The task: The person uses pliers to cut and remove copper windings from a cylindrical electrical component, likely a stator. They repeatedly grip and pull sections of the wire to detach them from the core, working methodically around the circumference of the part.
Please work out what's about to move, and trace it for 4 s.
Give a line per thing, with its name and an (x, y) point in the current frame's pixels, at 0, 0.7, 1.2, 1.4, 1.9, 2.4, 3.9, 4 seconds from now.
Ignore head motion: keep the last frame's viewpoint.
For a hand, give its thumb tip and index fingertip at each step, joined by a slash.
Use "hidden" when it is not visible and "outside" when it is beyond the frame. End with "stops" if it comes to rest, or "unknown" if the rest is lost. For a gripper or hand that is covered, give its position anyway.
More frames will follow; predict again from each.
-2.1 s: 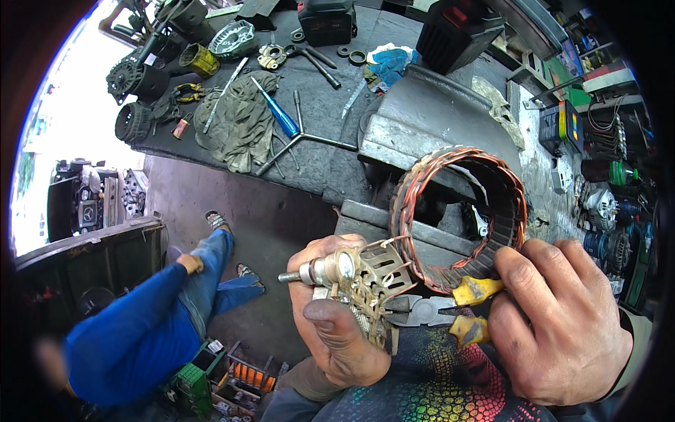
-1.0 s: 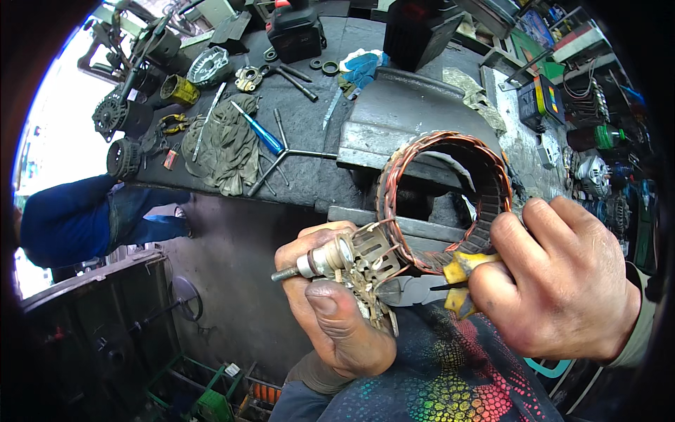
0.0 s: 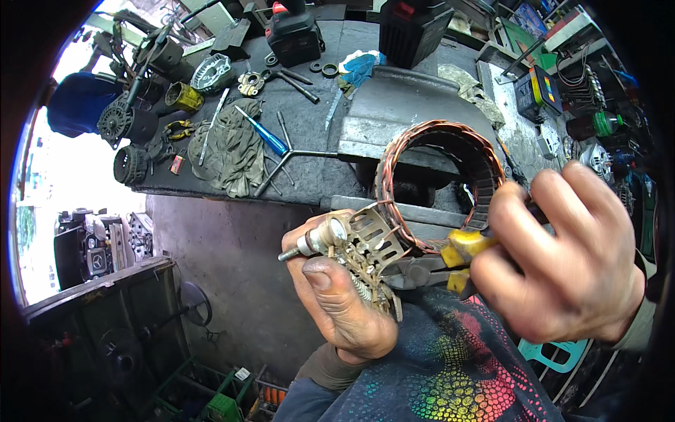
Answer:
yellow-handled pliers: (460, 265) (458, 272) (455, 273) (455, 273) (455, 272) (453, 277) (453, 290) (454, 290)
left hand: (295, 268)/(326, 219) (278, 270)/(314, 219) (277, 273)/(318, 220) (280, 275)/(319, 209) (276, 265)/(318, 209) (276, 253)/(316, 210) (284, 263)/(313, 208) (284, 262)/(314, 208)
right hand: (507, 272)/(522, 258) (501, 292)/(512, 270) (497, 298)/(512, 271) (497, 296)/(510, 270) (496, 299)/(509, 276) (511, 306)/(509, 281) (497, 301)/(516, 278) (496, 305)/(515, 283)

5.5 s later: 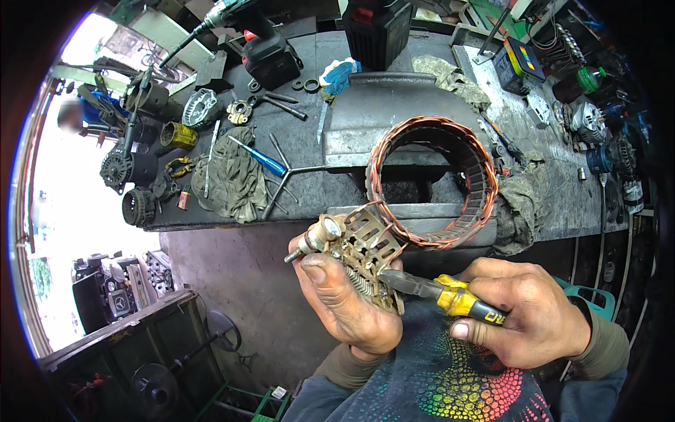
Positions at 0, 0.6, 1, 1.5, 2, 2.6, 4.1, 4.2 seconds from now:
yellow-handled pliers: (451, 296) (521, 192) (409, 128) (330, 149) (544, 73) (577, 211) (548, 180) (546, 175)
copper-wound stator ring: (432, 183) (433, 197) (405, 214) (410, 213) (438, 221) (433, 200) (429, 212) (429, 210)
metal rectifier assembly with bolt: (361, 253) (392, 300) (473, 273) (493, 188) (498, 170) (489, 127) (485, 122) (485, 121)
left hand: (301, 264)/(329, 222) (391, 329)/(399, 265) (481, 335)/(485, 270) (317, 243)/(277, 189) (374, 236)/(349, 198) (415, 126)/(408, 85) (446, 124)/(472, 91) (447, 123)/(472, 91)
right hand: (454, 338)/(463, 313) (488, 231)/(504, 218) (445, 176)/(448, 145) (398, 168)/(379, 141) (532, 94)/(531, 97) (556, 258)/(555, 202) (558, 223)/(585, 229) (555, 216)/(585, 219)

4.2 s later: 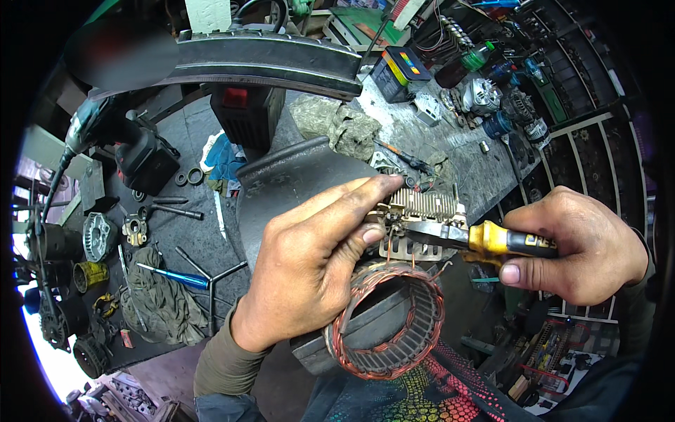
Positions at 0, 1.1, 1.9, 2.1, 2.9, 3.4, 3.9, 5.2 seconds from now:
yellow-handled pliers: (484, 241) (464, 246) (486, 222) (478, 228) (470, 221) (465, 214) (462, 207) (466, 217)
copper-wound stator ring: (385, 321) (390, 311) (391, 310) (391, 311) (394, 307) stops
metal rectifier assembly with bolt: (417, 218) (404, 207) (404, 207) (405, 206) (398, 201) (399, 198) (406, 201) (414, 210)
left hand: (373, 229)/(394, 182) (363, 212)/(380, 168) (365, 218)/(374, 170) (364, 217)/(376, 171) (359, 215)/(370, 168) (351, 216)/(362, 171) (419, 167)/(395, 189) (438, 173)/(378, 210)
right hand: (502, 285)/(527, 266) (494, 306)/(511, 295) (514, 266)/(512, 249) (507, 272)/(507, 258) (494, 261)/(491, 246) (489, 254)/(502, 245) (490, 237)/(475, 225) (498, 237)/(495, 222)

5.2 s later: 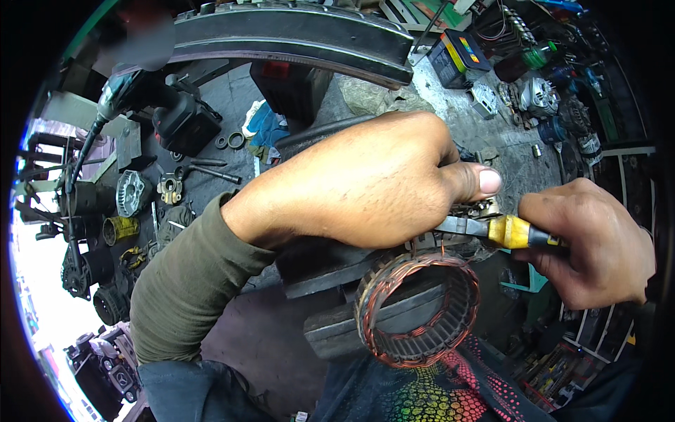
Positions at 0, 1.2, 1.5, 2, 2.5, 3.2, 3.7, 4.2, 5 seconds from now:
yellow-handled pliers: (507, 231) (510, 228) (510, 226) (506, 237) (501, 238) (493, 233) (490, 232) (498, 235) (491, 241)
metal rectifier assembly with bolt: (456, 214) (456, 214) (457, 215) (454, 215) (451, 212) (451, 206) (449, 197) (452, 209) (453, 210)
left hand: (488, 179)/(418, 206) (495, 180)/(421, 202) (493, 181)/(421, 210) (490, 181)/(413, 204) (490, 175)/(411, 203) (488, 176)/(426, 196) (482, 164)/(424, 190) (491, 181)/(425, 196) (487, 185)/(429, 201)
right hand: (535, 260)/(535, 245) (524, 267)/(542, 257) (519, 268)/(529, 252) (535, 264)/(531, 242) (532, 264)/(531, 245) (520, 255)/(529, 242) (520, 251)/(529, 241) (511, 277)/(538, 254) (516, 270)/(519, 248)

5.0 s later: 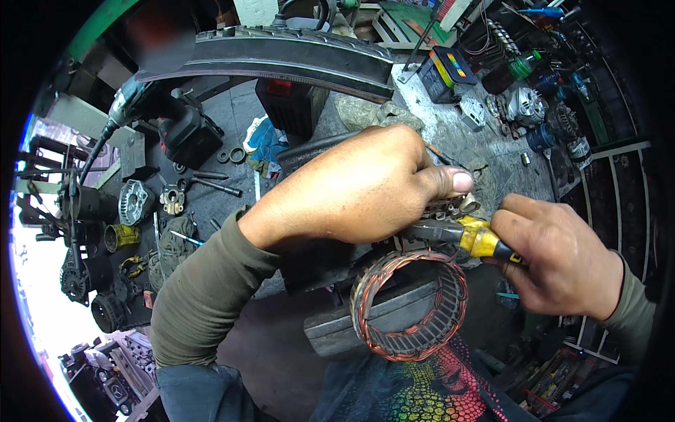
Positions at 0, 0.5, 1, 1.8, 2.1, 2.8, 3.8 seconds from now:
yellow-handled pliers: (477, 237) (472, 234) (468, 233) (452, 253) (454, 239) (457, 231) (467, 238)
metal rectifier assembly with bolt: (439, 210) (435, 206) (429, 206) (405, 203) (386, 168) (342, 296) (334, 274)
left hand: (468, 185)/(417, 204) (467, 185)/(406, 203) (471, 179)/(403, 206) (438, 162)/(403, 198) (402, 128)/(362, 170) (380, 279)/(335, 274) (372, 264)/(325, 251)
right hand: (503, 264)/(503, 241) (502, 255)/(509, 244) (494, 252)/(505, 244) (486, 258)/(504, 254) (487, 256)/(500, 251) (498, 261)/(499, 240) (499, 275)/(512, 253)

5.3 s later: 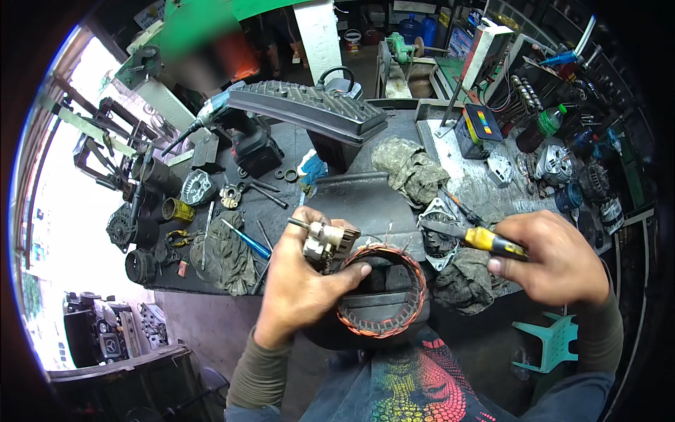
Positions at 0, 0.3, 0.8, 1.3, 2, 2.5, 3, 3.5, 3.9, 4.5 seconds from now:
yellow-handled pliers: (479, 238) (447, 237) (444, 234) (439, 237) (442, 256) (440, 267) (484, 268) (488, 264) (463, 257) (455, 243)
metal rectifier assembly with bolt: (330, 244) (340, 227) (350, 223) (354, 229) (356, 229) (355, 231) (346, 232) (277, 260) (318, 236) (338, 217)
left hand: (364, 265)/(328, 228) (371, 264)/(346, 215) (375, 257)/(351, 213) (379, 251)/(356, 215) (378, 250)/(357, 217) (379, 249)/(357, 217) (377, 251)/(346, 218) (317, 248)/(281, 229) (363, 259)/(345, 210) (374, 266)/(369, 194)
right hand: (494, 268)/(510, 258) (464, 259)/(474, 248) (468, 261)/(485, 246) (478, 275)/(494, 257) (465, 299)/(481, 282) (461, 311)/(475, 291) (485, 297)/(498, 279) (483, 293)/(472, 267) (461, 285)/(466, 266) (472, 270)/(475, 248)

